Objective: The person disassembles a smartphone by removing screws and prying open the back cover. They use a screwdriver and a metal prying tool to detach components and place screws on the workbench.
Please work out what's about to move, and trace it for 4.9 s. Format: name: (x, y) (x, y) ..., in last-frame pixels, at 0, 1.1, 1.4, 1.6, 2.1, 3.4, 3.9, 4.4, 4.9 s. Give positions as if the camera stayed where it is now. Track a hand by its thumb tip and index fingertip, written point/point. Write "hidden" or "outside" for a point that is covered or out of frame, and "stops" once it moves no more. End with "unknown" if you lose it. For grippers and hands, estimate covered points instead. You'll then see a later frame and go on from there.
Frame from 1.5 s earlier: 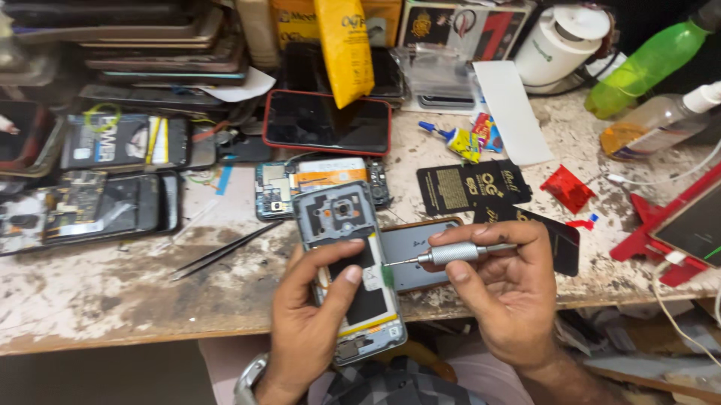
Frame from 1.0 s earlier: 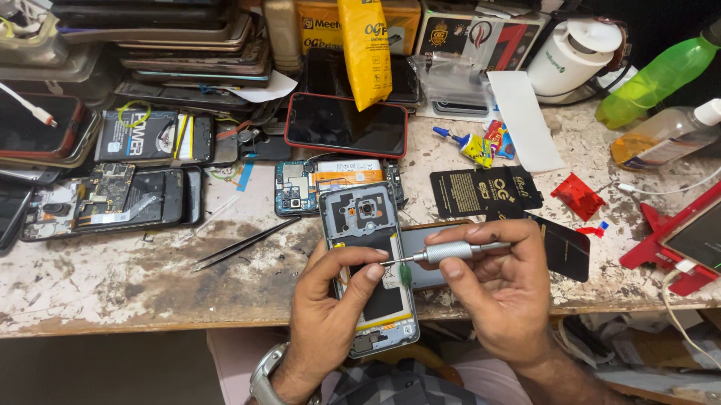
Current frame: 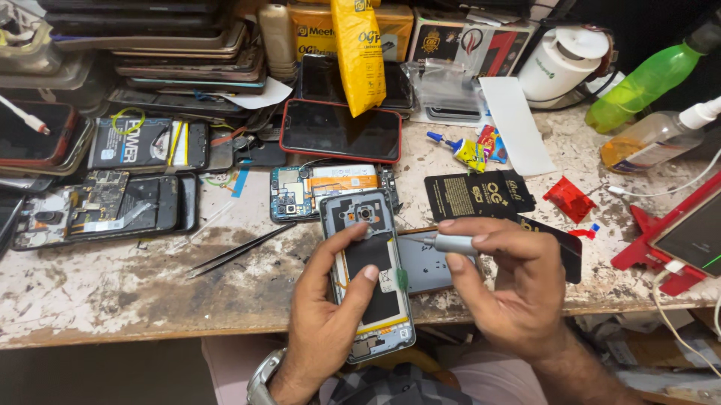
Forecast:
silver precision screwdriver: (455, 244) hidden hidden hidden hidden (504, 250) (494, 250) (458, 265) (448, 269)
left hand: (371, 272)/(364, 230) (372, 280)/(363, 224) (373, 280)/(364, 224) (374, 278)/(363, 224) (375, 276)/(361, 224) (374, 274)/(358, 220) (377, 274)/(366, 229) (385, 273)/(387, 256) (383, 272)/(384, 264)
right hand: (451, 262)/(484, 238) (433, 264)/(416, 228) (438, 256)/(422, 219) (435, 260)/(420, 229) (421, 242)/(407, 206) (500, 251)/(525, 229) (489, 252)/(509, 230) (456, 276)/(491, 252) (446, 280)/(479, 259)

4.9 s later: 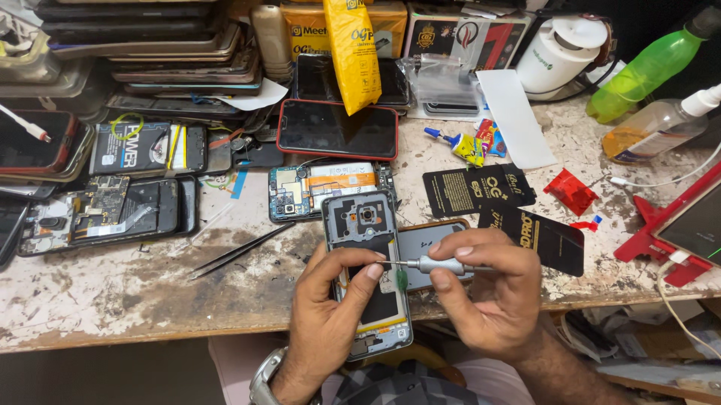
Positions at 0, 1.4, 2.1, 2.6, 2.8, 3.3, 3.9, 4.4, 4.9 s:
opened smartphone with exposed battery: (367, 275) (368, 274) (364, 279) (372, 282) (372, 283) (371, 287) (368, 284) (359, 272) (357, 264)
silver precision screwdriver: (440, 266) (393, 250) (350, 250) hidden hidden hidden hidden (497, 205) (500, 243)
left hand: (376, 270)/(377, 262) (362, 276)/(314, 201) (364, 280)/(309, 202) (366, 280)/(311, 202) (366, 282)/(313, 206) (371, 279)/(314, 206) (370, 279)/(314, 205) (352, 273)/(301, 204) (356, 263)/(344, 222)
right hand: (439, 276)/(470, 253) (395, 267)/(408, 246) (369, 279)/(355, 244) (367, 277)/(342, 233) (363, 282)/(340, 237) (364, 285)/(335, 244) (366, 282)/(333, 251) (486, 211)/(494, 177) (492, 244)/(503, 222)

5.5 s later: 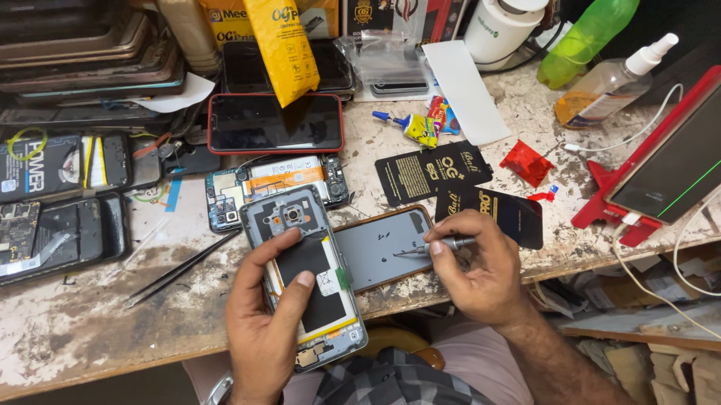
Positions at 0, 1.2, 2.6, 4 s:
opened smartphone with exposed battery: (304, 278) (308, 290) (311, 288) (312, 296)
silver precision screwdriver: (440, 246) (389, 267) (384, 273) hidden
left hand: (305, 279)/(292, 239) (320, 285)/(323, 273) (317, 282)/(325, 267) (310, 298)/(314, 244)
right hand: (437, 245)/(444, 229) (389, 271)/(402, 250) (383, 281)/(396, 263) (369, 240)/(346, 220)

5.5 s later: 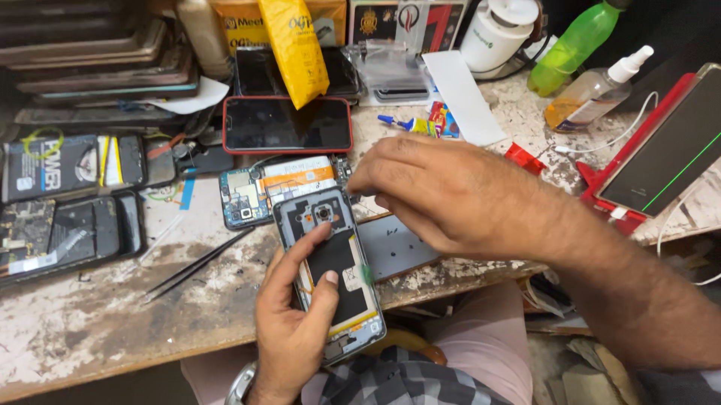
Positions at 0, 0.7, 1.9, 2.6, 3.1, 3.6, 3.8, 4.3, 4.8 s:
silver precision screwdriver: hidden hidden (463, 244) (415, 247) (409, 247) (405, 252) (407, 255) (409, 224) (319, 211)
left hand: (333, 278)/(326, 231) (335, 278)/(326, 229) (331, 268)/(323, 232) (344, 275)/(341, 250) (341, 272)/(344, 261) (338, 270)/(342, 261) (336, 269)/(342, 258) (325, 266)/(333, 256) (329, 271)/(335, 262)
right hand: (370, 197)/(358, 174) (364, 193)/(360, 168) (458, 251)/(468, 225) (414, 255)/(424, 221) (406, 255)/(415, 220) (398, 266)/(410, 230) (399, 268)/(413, 233) (404, 244)/(418, 205) (321, 228)/(309, 196)

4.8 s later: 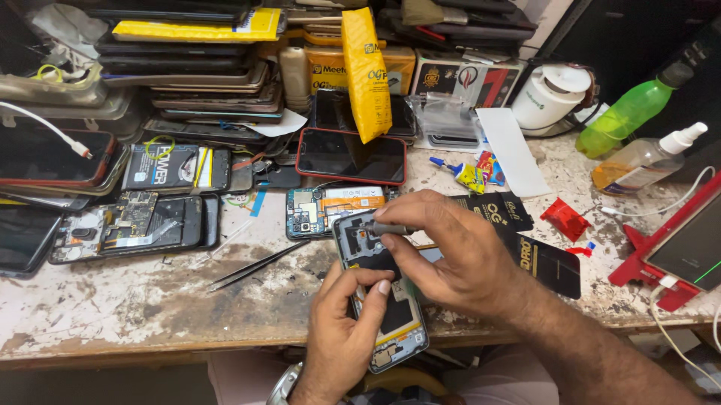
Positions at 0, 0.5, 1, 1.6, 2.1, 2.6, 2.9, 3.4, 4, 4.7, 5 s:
silver precision screwdriver: (391, 228) (384, 237) hidden hidden hidden hidden hidden (376, 216) (387, 221) (400, 229) (428, 278)
left hand: (382, 285)/(388, 279) (383, 286)/(387, 280) (384, 286)/(387, 281) (385, 288)/(388, 282) (383, 286)/(386, 281) (383, 286)/(386, 282) (381, 286)/(383, 282) (382, 285)/(386, 280) (382, 286)/(386, 282) (373, 279)/(381, 277) (364, 277)/(376, 275)
right hand: (388, 244)/(387, 214) (384, 252)/(380, 223) (374, 261)/(359, 227) (371, 247)/(354, 210) (367, 250)/(350, 216) (365, 246)/(350, 212) (369, 262)/(346, 224) (377, 230)/(370, 207) (367, 242)/(359, 221) (394, 246)/(392, 222) (424, 285)/(428, 264)

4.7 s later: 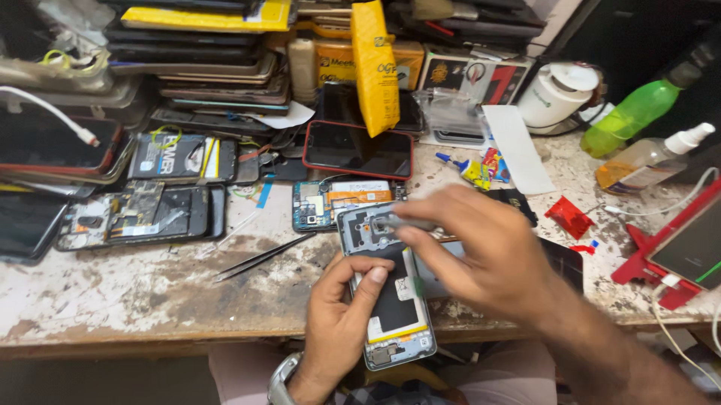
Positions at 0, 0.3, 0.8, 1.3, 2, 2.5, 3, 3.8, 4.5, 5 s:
opened smartphone with exposed battery: (386, 286) (386, 286) (386, 286) (386, 289) (388, 292) (365, 263) (288, 250) (294, 249) (310, 253) (313, 268)
silver precision screwdriver: (412, 223) (438, 273) (438, 272) (429, 271) (431, 268) (424, 270) (448, 261) (409, 315) (418, 317) (418, 336)
left hand: (381, 274)/(389, 272) (371, 272)/(383, 270) (370, 271)/(383, 271) (368, 270)/(382, 272) (368, 269)/(384, 258) (352, 251)/(337, 209) (298, 256)/(299, 203) (309, 261)/(311, 213) (327, 267)/(321, 220) (336, 284)/(327, 233)
right hand: (405, 239)/(404, 216) (434, 280)/(439, 259) (428, 282)/(432, 263) (430, 293)/(430, 275) (436, 287)/(439, 271) (432, 284)/(444, 274) (445, 270)/(452, 251) (410, 330)/(412, 314) (428, 337)/(408, 303) (442, 355)/(431, 327)

